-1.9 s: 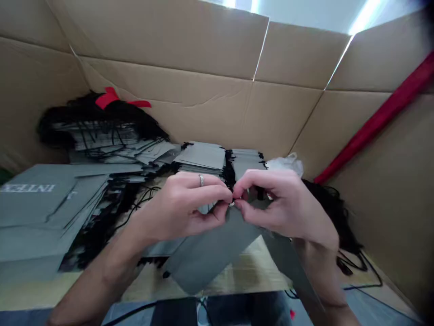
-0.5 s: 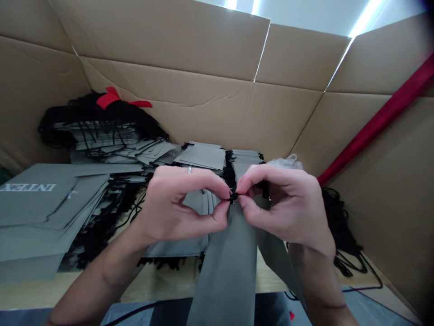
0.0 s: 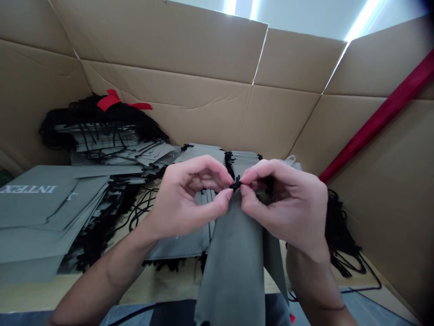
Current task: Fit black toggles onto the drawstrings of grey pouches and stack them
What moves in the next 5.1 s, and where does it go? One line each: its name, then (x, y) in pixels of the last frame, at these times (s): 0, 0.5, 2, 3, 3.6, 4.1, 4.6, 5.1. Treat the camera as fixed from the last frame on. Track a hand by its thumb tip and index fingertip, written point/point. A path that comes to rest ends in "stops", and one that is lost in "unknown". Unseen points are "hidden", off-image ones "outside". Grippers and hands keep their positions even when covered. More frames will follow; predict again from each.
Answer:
grey drawstring pouch: (234, 263) (223, 228) (214, 257) (215, 248) (216, 248) (215, 248) (211, 263) (218, 261)
grey INTEX pouch: (273, 258) (261, 267) (264, 252) (271, 249) (271, 252) (276, 256) (262, 260) (276, 255)
left hand: (232, 195)/(233, 184) (229, 194)/(238, 202) (234, 194)/(231, 206) (232, 198)/(235, 206) (228, 203)/(228, 212) (233, 201)/(222, 217) (233, 207)/(222, 225) (233, 201)/(220, 220)
right hand: (244, 188)/(243, 187) (229, 206)/(231, 193) (243, 181)/(246, 197) (229, 205)/(236, 198) (229, 226)/(230, 189) (220, 206)/(261, 210) (229, 194)/(255, 208) (235, 180)/(252, 201)

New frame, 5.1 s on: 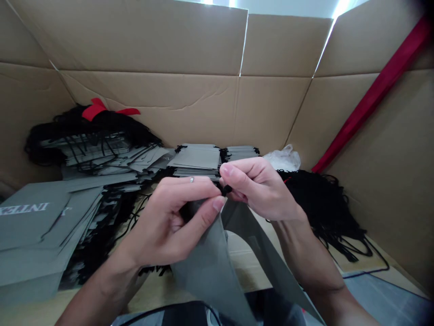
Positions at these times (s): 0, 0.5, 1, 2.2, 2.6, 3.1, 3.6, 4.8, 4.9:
grey drawstring pouch: (210, 267) (209, 264) (205, 258) (223, 241) (225, 249) (220, 249) (255, 230) (182, 222) (183, 222)
grey INTEX pouch: (270, 254) (273, 246) (251, 243) (260, 229) (268, 231) (277, 240) hidden (258, 257) (249, 258)
left hand: (224, 200)/(212, 222) (225, 198)/(214, 216) (225, 193)/(220, 211) (222, 194)/(220, 209) (226, 194)/(228, 204) (228, 205)/(215, 231) (226, 205)/(229, 206) (149, 259)/(163, 225) (151, 259)/(163, 223)
right hand: (220, 179)/(244, 198) (242, 171)/(236, 190) (224, 191)/(225, 187) (239, 160)/(240, 189) (221, 196)/(227, 188) (220, 214)/(229, 204) (237, 168)/(243, 167) (197, 205)/(203, 201) (198, 208)/(203, 201)

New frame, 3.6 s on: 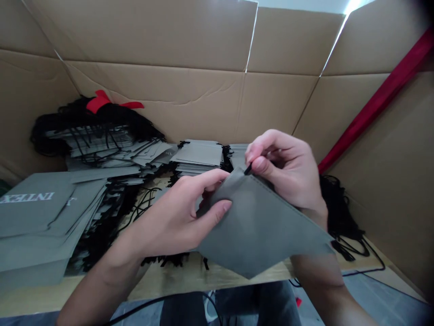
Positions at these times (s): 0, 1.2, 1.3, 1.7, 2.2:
grey drawstring pouch: (256, 225) (183, 216) (183, 216) (183, 219) (186, 213)
grey INTEX pouch: hidden (256, 252) (247, 253) (261, 272) (261, 286)
left hand: (228, 199)/(231, 201) (151, 250)/(164, 218) (152, 249)/(164, 216) (146, 251)/(143, 216) (181, 240)/(169, 203)
right hand: (242, 164)/(248, 163) (198, 199)/(204, 197) (199, 203)/(203, 197) (213, 225)/(222, 198) (212, 239)/(213, 211)

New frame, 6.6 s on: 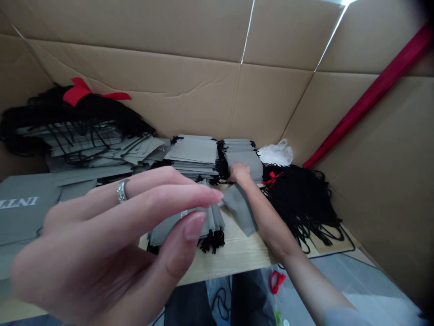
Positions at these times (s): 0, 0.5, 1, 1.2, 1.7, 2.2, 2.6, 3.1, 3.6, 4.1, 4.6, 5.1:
grey INTEX pouch: (239, 208) (240, 210) (248, 191) (261, 203) (258, 245) (259, 243) (250, 243) (249, 241) (261, 246) (265, 251) (273, 250) (251, 246)
grey drawstring pouch: (245, 163) (246, 164) (240, 164) (249, 157) (234, 184) (215, 223) (224, 213) (222, 211) (224, 227) (225, 228) (228, 233) (229, 224)
left hand: (193, 206)/(215, 201) (211, 207)/(227, 208) (219, 197)/(224, 204) (232, 188)/(233, 177) (232, 198)/(243, 163) (230, 172)/(236, 162) (232, 175)/(239, 183) (226, 179)/(236, 173) (224, 191)/(228, 196) (229, 194)/(234, 201) (228, 189)/(232, 191) (225, 188)/(235, 195)
right hand: (224, 172)/(227, 168) (224, 174)/(228, 167) (243, 153)/(247, 150) (257, 142)/(256, 143) (229, 168)/(235, 169) (230, 178)/(238, 183) (236, 175)/(239, 170) (242, 178)/(237, 174) (239, 187)/(234, 188) (245, 192)/(241, 192) (240, 186)/(240, 183) (242, 186)/(241, 186)

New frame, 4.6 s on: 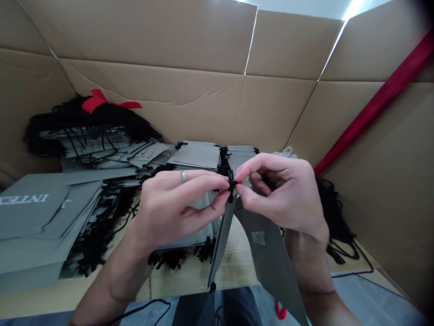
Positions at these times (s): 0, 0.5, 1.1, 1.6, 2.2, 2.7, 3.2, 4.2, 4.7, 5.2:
grey INTEX pouch: (270, 258) (246, 253) (249, 242) (253, 251) (269, 253) (275, 257) (263, 258) (269, 248) (289, 248) (292, 255)
grey drawstring pouch: (222, 237) (224, 228) (221, 230) (219, 220) (224, 211) (223, 211) (224, 212) (225, 212) (225, 224) (224, 222)
left hand: (224, 192)/(228, 192) (222, 190)/(230, 196) (238, 193)/(240, 177) (224, 183)/(237, 180) (224, 187)/(236, 182) (222, 187)/(234, 185) (224, 188)/(234, 195) (225, 191)/(230, 204) (224, 185)/(228, 198) (223, 187)/(229, 200)
right hand: (237, 189)/(237, 186) (239, 188)/(237, 188) (245, 180)/(246, 177) (241, 176)/(244, 176) (247, 178)/(249, 173) (235, 192)/(239, 181) (235, 195)/(239, 192) (245, 169)/(250, 184) (231, 203)/(237, 182) (226, 208)/(232, 187)

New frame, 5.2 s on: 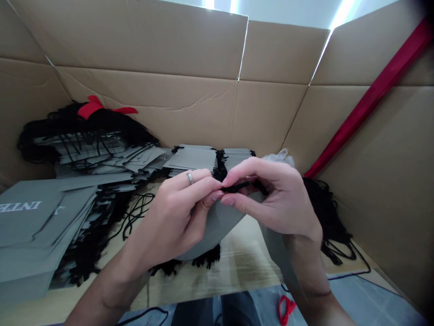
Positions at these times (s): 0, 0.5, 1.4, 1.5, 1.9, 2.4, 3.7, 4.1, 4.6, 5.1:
grey INTEX pouch: (281, 255) (285, 267) (275, 254) (275, 256) (281, 260) (280, 260) (277, 256) (277, 249) (296, 258) (291, 262)
grey drawstring pouch: (216, 225) (213, 230) (208, 230) (208, 228) (210, 230) (209, 241) (217, 228) (220, 228) (240, 238) (235, 240)
left hand: (215, 190)/(221, 203) (212, 193)/(217, 210) (220, 191)/(224, 186) (220, 189)/(225, 185) (218, 189)/(226, 189) (215, 196)/(218, 203) (216, 190)/(223, 204) (219, 195)/(216, 217) (220, 194)/(228, 195) (216, 187)/(224, 190)
right hand: (217, 210)/(224, 190) (219, 207)/(230, 193) (225, 184)/(235, 178) (228, 185)/(233, 184) (234, 189)/(234, 189) (233, 194)/(230, 198) (216, 205)/(220, 183) (219, 205)/(231, 192) (218, 203)/(228, 192) (217, 202)/(224, 195)

